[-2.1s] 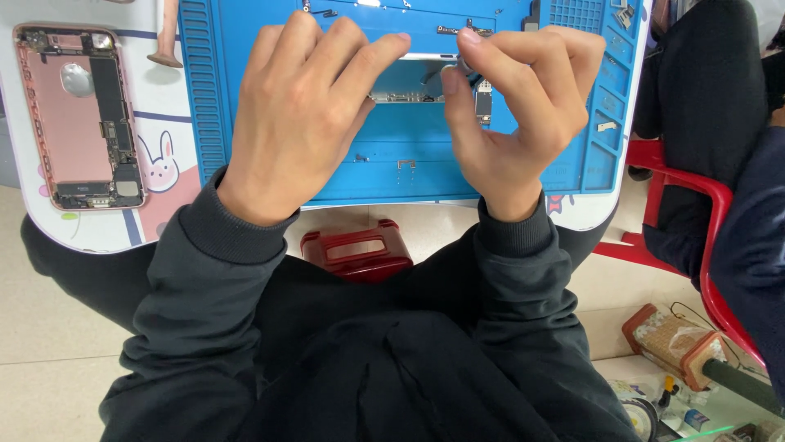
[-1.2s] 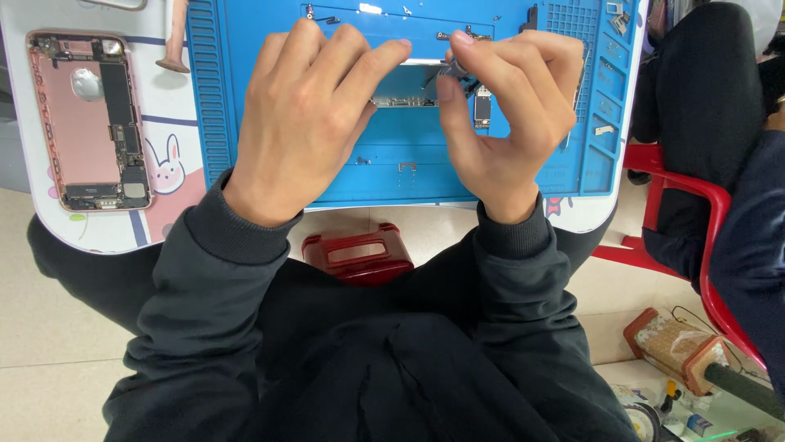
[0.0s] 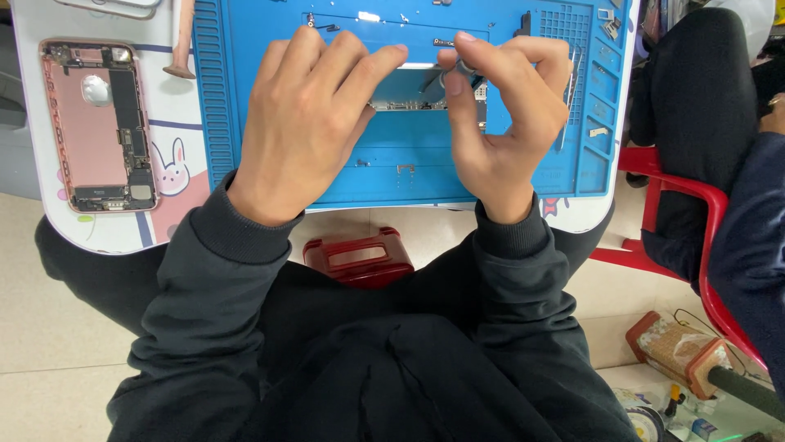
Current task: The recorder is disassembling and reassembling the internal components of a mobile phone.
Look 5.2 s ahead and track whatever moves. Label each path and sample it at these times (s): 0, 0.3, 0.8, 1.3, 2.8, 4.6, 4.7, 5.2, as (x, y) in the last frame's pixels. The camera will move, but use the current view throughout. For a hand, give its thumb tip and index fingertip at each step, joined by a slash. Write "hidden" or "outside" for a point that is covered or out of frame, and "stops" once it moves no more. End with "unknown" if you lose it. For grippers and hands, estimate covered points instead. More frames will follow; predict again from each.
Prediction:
grey precision screwdriver: (451, 76) (449, 78) (444, 76) (448, 79) (658, 33) hidden outside hidden
left hand: (359, 86)/(398, 44) (359, 89)/(398, 45) (362, 90)/(399, 46) (361, 84)/(399, 45) (361, 85)/(406, 41) (373, 95)/(410, 44) stops
right hand: (448, 75)/(453, 41) (445, 70)/(453, 40) (435, 76)/(444, 44) (442, 71)/(456, 43) (676, 4)/outside unknown

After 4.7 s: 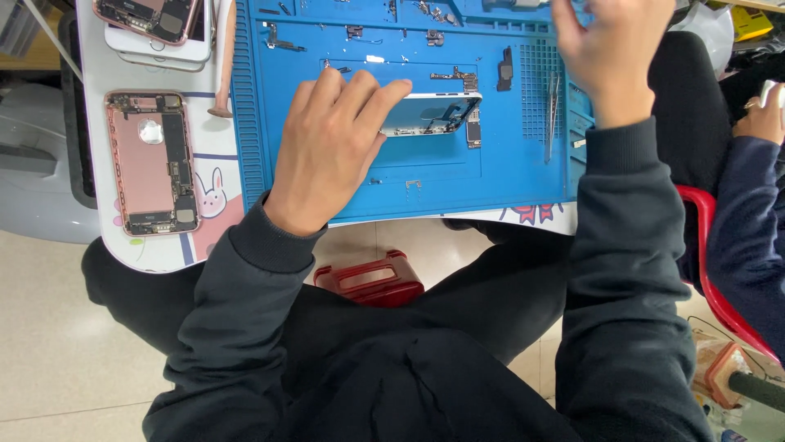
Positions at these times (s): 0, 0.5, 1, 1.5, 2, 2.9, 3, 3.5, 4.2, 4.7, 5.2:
metal tweezers: (551, 118) (551, 107) (600, 121) (523, 161) (486, 149) (470, 140) (469, 140) (470, 141) (457, 152) (458, 153) (462, 158)
right hand: outside/(570, 0) (554, 102)/(559, 81) (590, 111)/(581, 107) (486, 135)/(503, 119) (442, 146)/(442, 141) (438, 137)/(444, 131) (438, 137)/(444, 131) (437, 139)/(442, 132) (427, 155)/(431, 143) (427, 155)/(432, 146) (432, 160)/(435, 149)

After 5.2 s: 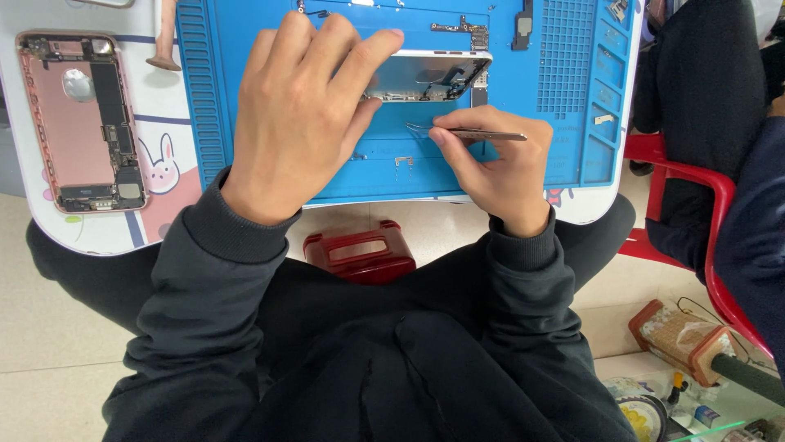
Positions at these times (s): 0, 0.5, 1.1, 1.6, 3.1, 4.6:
metal tweezers: (471, 133) (469, 135) (468, 135) (468, 134) (646, 75) (579, 140)
left hand: (361, 77)/(392, 32) (363, 79)/(392, 33) (363, 77)/(393, 31) (364, 79)/(393, 30) (368, 85)/(395, 32) (368, 73)/(410, 13)
right hand: (435, 132)/(439, 119) (435, 134)/(439, 121) (434, 135)/(439, 123) (435, 132)/(439, 120) (596, 62)/(609, 59) outside

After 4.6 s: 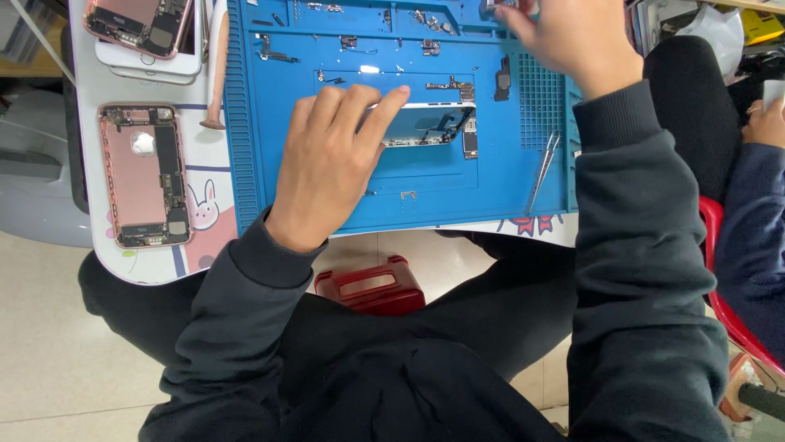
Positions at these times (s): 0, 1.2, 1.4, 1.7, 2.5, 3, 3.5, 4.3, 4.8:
grey precision screwdriver: (503, 6) (492, 129) (473, 135) (465, 137) (453, 126) stops
opened phone with white screen: (397, 125) (393, 123) (392, 128) (391, 134) (379, 131) stops
left hand: (371, 130)/(401, 87) (372, 132)/(391, 73) (364, 132)/(407, 90) (368, 132)/(405, 129) (373, 146)/(387, 144) (384, 149)/(389, 147) stops
right hand: (504, 6)/(525, 10) (493, 120)/(517, 98) (466, 132)/(482, 109) (459, 137)/(474, 115) (457, 119)/(471, 105) stops

